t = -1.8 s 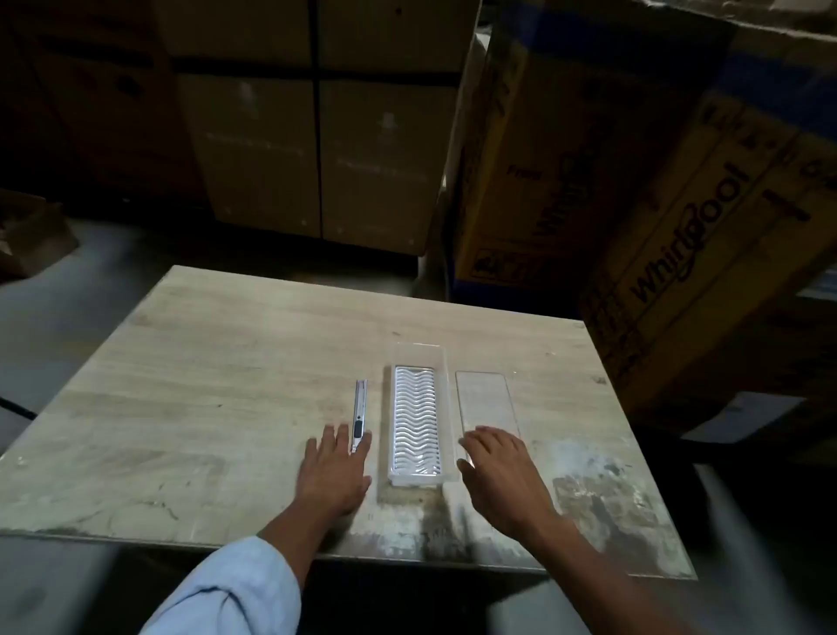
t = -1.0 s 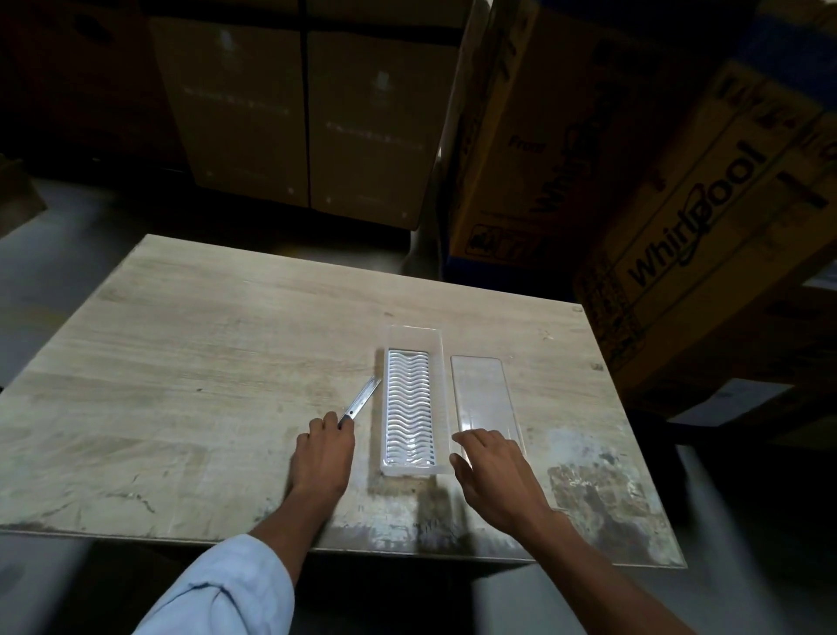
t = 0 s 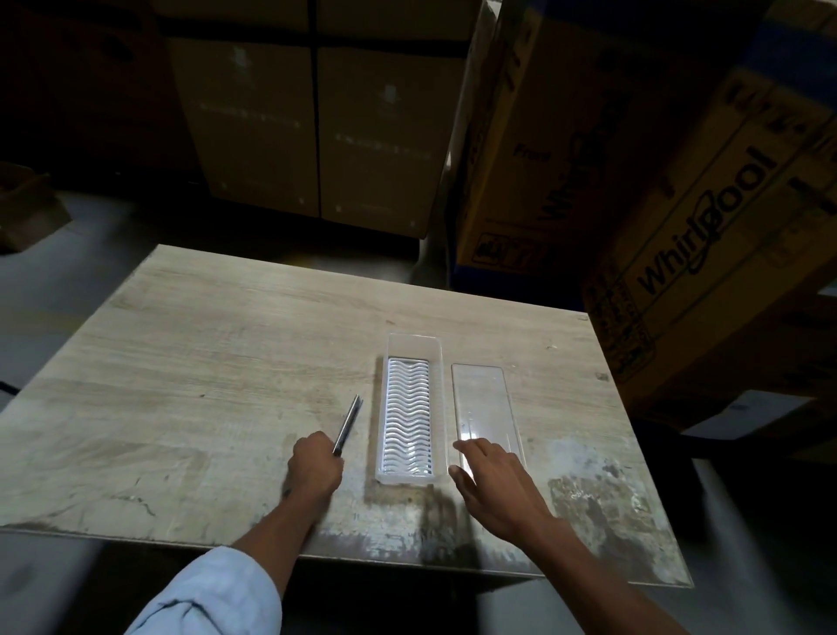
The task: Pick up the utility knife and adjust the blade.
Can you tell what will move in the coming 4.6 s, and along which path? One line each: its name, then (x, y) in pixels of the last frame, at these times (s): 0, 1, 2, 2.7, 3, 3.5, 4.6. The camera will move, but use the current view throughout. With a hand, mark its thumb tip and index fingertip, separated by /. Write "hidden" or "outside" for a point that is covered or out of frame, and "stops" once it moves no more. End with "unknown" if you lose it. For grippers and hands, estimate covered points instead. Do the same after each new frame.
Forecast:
silver utility knife: (345, 428) (495, 314) (562, 292) (598, 270) (606, 261) (617, 253) (584, 272)
left hand: (336, 462)/(334, 459) (496, 349)/(491, 342) (553, 351)/(554, 320) (572, 359)/(575, 325) (576, 356)/(580, 321) (588, 350)/(591, 316) (577, 341)/(580, 302)
right hand: (454, 465)/(454, 441) (514, 319)/(493, 313) (566, 300)/(585, 259) (630, 238)/(672, 149) (643, 216)/(690, 126) (661, 205)/(712, 107) (598, 263)/(647, 168)

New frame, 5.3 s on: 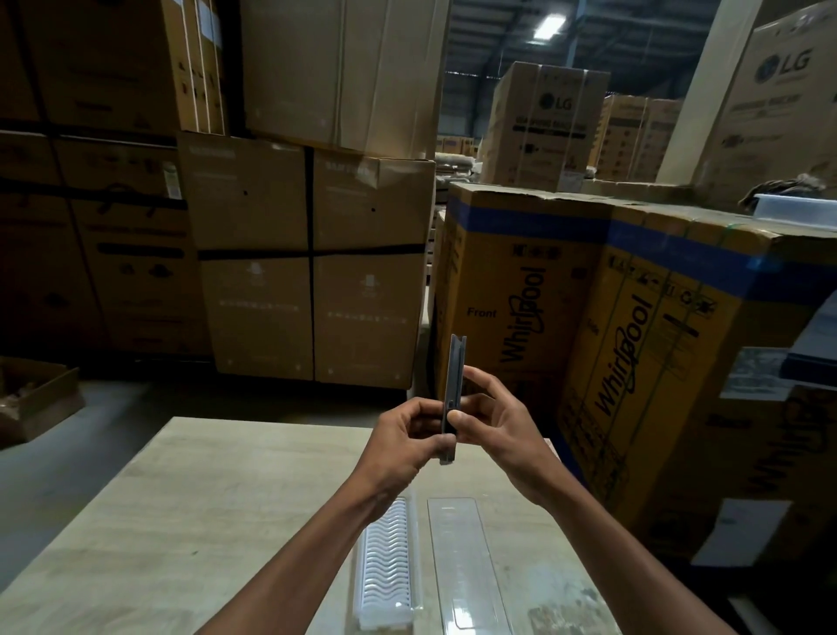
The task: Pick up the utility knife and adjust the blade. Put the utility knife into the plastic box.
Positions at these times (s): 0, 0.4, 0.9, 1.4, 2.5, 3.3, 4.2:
silver utility knife: (452, 398) (444, 401) (427, 414) (407, 439) (394, 535) (384, 546) (383, 552)
left hand: (454, 438)/(452, 410) (431, 407)/(445, 416) (424, 425)/(430, 429) (403, 453)/(409, 458) (358, 522)/(340, 487) (364, 511)/(343, 471) (364, 521)/(344, 485)
right hand: (448, 415)/(463, 364) (441, 426)/(453, 382) (426, 446)/(438, 405) (395, 474)/(414, 454) (392, 554)/(400, 560) (382, 562)/(389, 558) (389, 578)/(391, 572)

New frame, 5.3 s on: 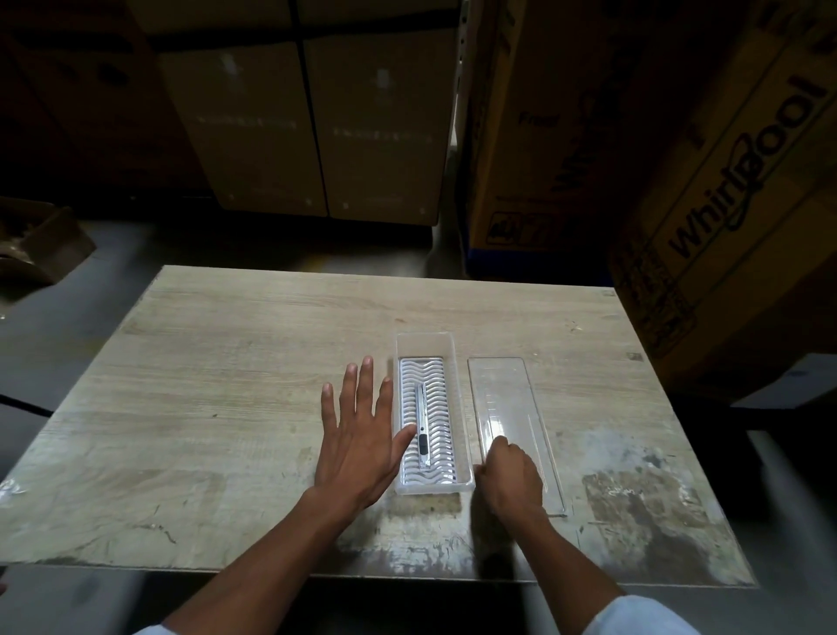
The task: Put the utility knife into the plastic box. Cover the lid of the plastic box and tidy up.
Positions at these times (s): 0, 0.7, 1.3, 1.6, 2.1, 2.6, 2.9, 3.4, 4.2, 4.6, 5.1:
clear plastic lid: (513, 429) (517, 332) (436, 400) (430, 406) stops
left hand: (411, 424)/(385, 380) (422, 397)/(393, 352) (419, 446)/(390, 397) (424, 455)/(396, 410) (416, 456)/(398, 407) (416, 459)/(400, 407) (414, 458)/(398, 407) (412, 463)/(399, 415) (400, 466)/(391, 470) (402, 466)/(388, 478) (399, 470)/(392, 483)
right hand: (476, 464)/(492, 456) (566, 366)/(561, 349) (482, 419)/(477, 397) (480, 425)/(475, 402) (474, 434)/(474, 412) (467, 427)/(458, 400) (459, 436)/(461, 406) (453, 458)/(461, 423) (457, 475)/(467, 467) (460, 467)/(471, 485) (461, 471)/(470, 493)

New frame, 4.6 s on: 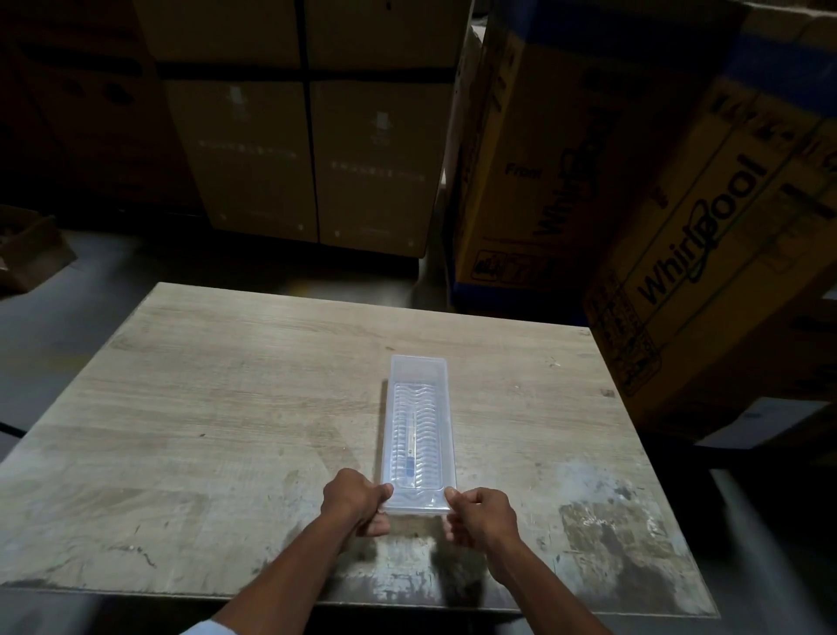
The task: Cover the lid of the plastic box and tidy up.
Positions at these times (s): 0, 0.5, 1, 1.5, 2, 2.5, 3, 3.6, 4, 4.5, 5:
left hand: (390, 491)/(376, 502) (387, 495)/(380, 507) (399, 483)/(398, 436) (400, 483)/(400, 434) (386, 467)/(402, 441) (396, 453)/(395, 391) (396, 457)/(399, 384) stops
right hand: (446, 493)/(456, 511) (447, 497)/(455, 519) (442, 511)/(461, 503) (436, 482)/(440, 418) (449, 460)/(446, 385) (448, 462)/(448, 388) (446, 459)/(446, 375) stops

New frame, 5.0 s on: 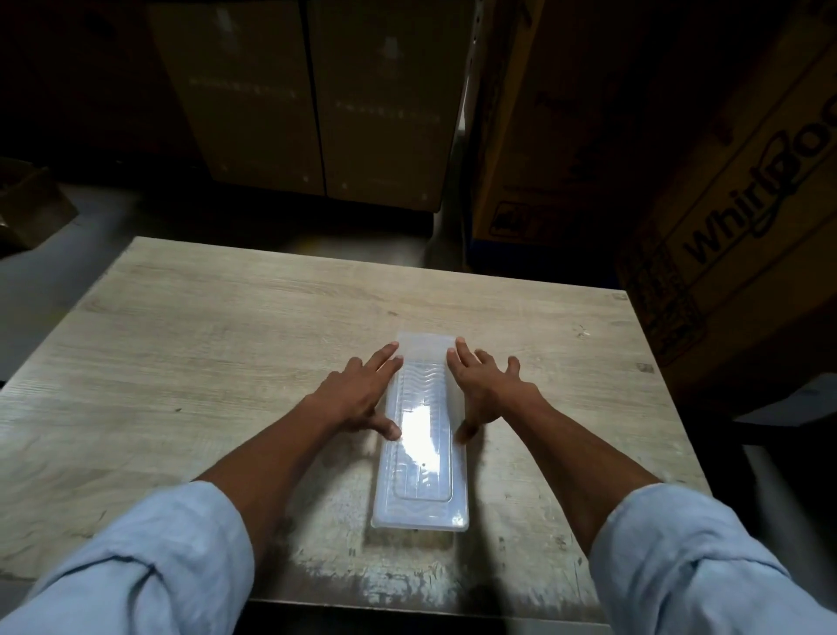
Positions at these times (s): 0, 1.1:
left hand: (400, 438)/(400, 353) (395, 434)/(399, 380)
right hand: (457, 443)/(452, 348) (461, 439)/(454, 390)

